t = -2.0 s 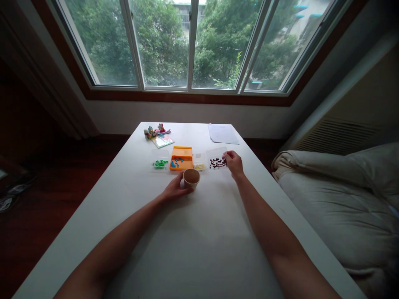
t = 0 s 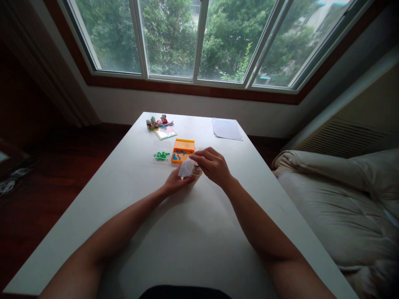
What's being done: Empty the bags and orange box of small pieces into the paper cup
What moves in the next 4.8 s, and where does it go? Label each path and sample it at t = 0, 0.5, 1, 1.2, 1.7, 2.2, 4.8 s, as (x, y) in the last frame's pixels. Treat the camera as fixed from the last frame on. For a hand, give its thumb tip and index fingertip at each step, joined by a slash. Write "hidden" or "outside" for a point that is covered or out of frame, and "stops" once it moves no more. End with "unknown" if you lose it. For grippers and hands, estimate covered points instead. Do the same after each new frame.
clear plastic case for dark pieces: (187, 168) (191, 164) (224, 153) (227, 153) (232, 151) stops
small clear case for yellow pieces: (202, 157) (202, 157) (202, 157) (202, 157) (202, 157) (200, 158) (184, 160)
left hand: (194, 179)/(191, 168) (194, 178)/(192, 165) (192, 180)/(190, 161) (192, 180)/(189, 161) (189, 178)/(185, 159) (188, 176)/(183, 157) unknown
right hand: (196, 162)/(189, 158) (206, 155)/(199, 151) (232, 155)/(232, 153) (236, 154)/(238, 151) (208, 157)/(210, 152) (207, 156)/(207, 156) (193, 163)/(187, 158)

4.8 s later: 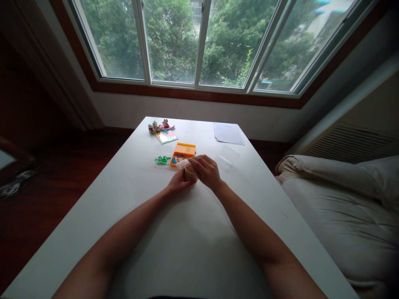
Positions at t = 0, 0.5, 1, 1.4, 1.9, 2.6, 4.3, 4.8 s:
small clear case for yellow pieces: (184, 164) (204, 153) (212, 157) (208, 162) hidden hidden hidden hidden
orange hinged box: (183, 154) (183, 154) (183, 154) (182, 157) (185, 153) (197, 157) (197, 153) (186, 153)
right hand: (192, 167)/(187, 162) (214, 150)/(209, 149) (217, 156)/(217, 155) (218, 156)/(216, 153) (208, 156)/(205, 155) (206, 154)/(204, 156) (203, 146)/(204, 155) (194, 148)/(198, 155)

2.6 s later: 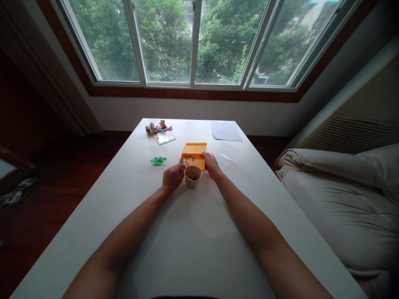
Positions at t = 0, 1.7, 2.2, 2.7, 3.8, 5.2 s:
orange hinged box: (193, 156) (192, 152) (182, 153) (176, 157) hidden (185, 154)
clear plastic case for green pieces: (159, 159) (159, 159) (159, 159) (159, 159) (158, 160) (196, 161)
left hand: (184, 171)/(185, 169) (194, 184)/(192, 170) (193, 184)/(191, 167) (192, 182)/(189, 166) (157, 162)/(155, 161) (194, 180)/(186, 162)
right hand: (202, 152)/(201, 155) (198, 145)/(200, 154) (188, 148)/(193, 155) (186, 154)/(191, 160) unknown

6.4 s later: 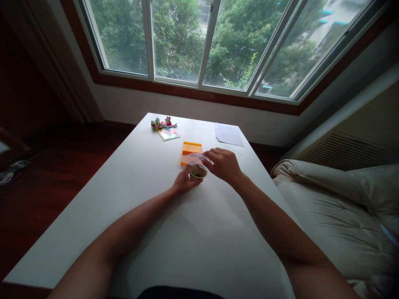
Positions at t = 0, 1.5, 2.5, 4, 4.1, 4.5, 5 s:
clear plastic case for dark pieces: (237, 156) (237, 156) (237, 158) (229, 166) stops
clear plastic case for green pieces: (196, 162) (190, 153) (168, 154) (162, 157) stops
left hand: (201, 180)/(198, 165) (182, 155)/(182, 156) (169, 154)/(165, 153) (185, 153)/(185, 152) (186, 152)/(185, 151) (192, 149)/(186, 145) unknown
right hand: (204, 160)/(206, 160) (194, 154)/(192, 152) (223, 151)/(224, 149) (231, 155)/(241, 145) (229, 157)/(236, 148) (224, 164)/(226, 156) (229, 165)/(229, 161)

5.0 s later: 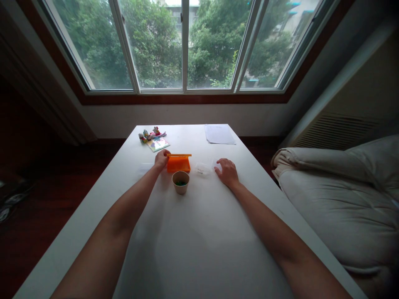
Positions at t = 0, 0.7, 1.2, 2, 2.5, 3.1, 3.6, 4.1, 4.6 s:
brown paper cup: (181, 182) (181, 182) (181, 182) (181, 182) (181, 182) (181, 182) (181, 182) (181, 182) (180, 169)
clear plastic case for dark pieces: (219, 168) (206, 170) (187, 166) (173, 166) (178, 164) (172, 163) (163, 165) (161, 168) (161, 168)
small clear case for yellow pieces: (203, 169) (195, 170) (178, 165) (164, 166) (164, 165) (164, 165) (154, 166) (152, 168) (152, 168)
orange hinged box: (181, 162) (180, 164) (163, 165) (150, 164) (148, 164) (148, 164) (138, 163) (135, 165) (135, 165)
clear plastic case for green pieces: (145, 170) (145, 170) (135, 168) (122, 169) (117, 173) hidden hidden hidden (115, 167)
right hand: (217, 167)/(217, 163) (201, 174)/(204, 163) (185, 170)/(192, 160) (170, 170)/(170, 160) (182, 167)/(181, 160) (175, 164)/(176, 158) (174, 167)/(169, 163) (188, 188)/(181, 174) (176, 178)/(178, 166)

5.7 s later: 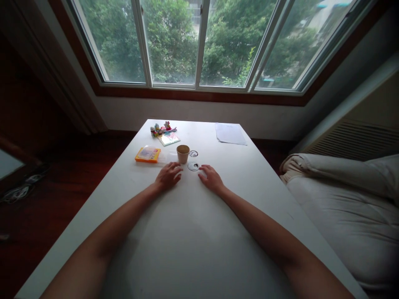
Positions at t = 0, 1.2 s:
left hand: (180, 174)/(182, 169) (193, 193)/(192, 178)
right hand: (200, 175)/(198, 168) (197, 194)/(198, 178)

